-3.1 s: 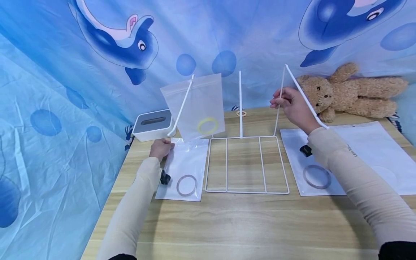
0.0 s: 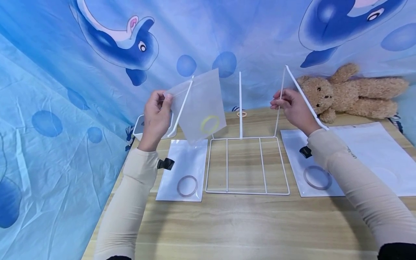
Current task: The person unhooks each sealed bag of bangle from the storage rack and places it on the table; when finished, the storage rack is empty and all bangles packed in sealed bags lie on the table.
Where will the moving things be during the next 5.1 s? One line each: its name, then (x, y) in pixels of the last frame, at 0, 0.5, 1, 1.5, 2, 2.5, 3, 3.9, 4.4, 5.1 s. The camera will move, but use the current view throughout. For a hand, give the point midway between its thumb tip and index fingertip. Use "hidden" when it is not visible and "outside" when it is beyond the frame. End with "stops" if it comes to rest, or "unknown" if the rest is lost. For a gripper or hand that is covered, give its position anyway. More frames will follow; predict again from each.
sealed bag with yellow bangle: (197, 108) (197, 114) (196, 126) (193, 139) (189, 151) (184, 159) (182, 167) (161, 196) (145, 189) (138, 175)
left hand: (166, 95) (163, 101) (157, 116) (148, 129) (141, 138) (135, 145) (133, 150) (132, 164) (119, 154) (114, 142)

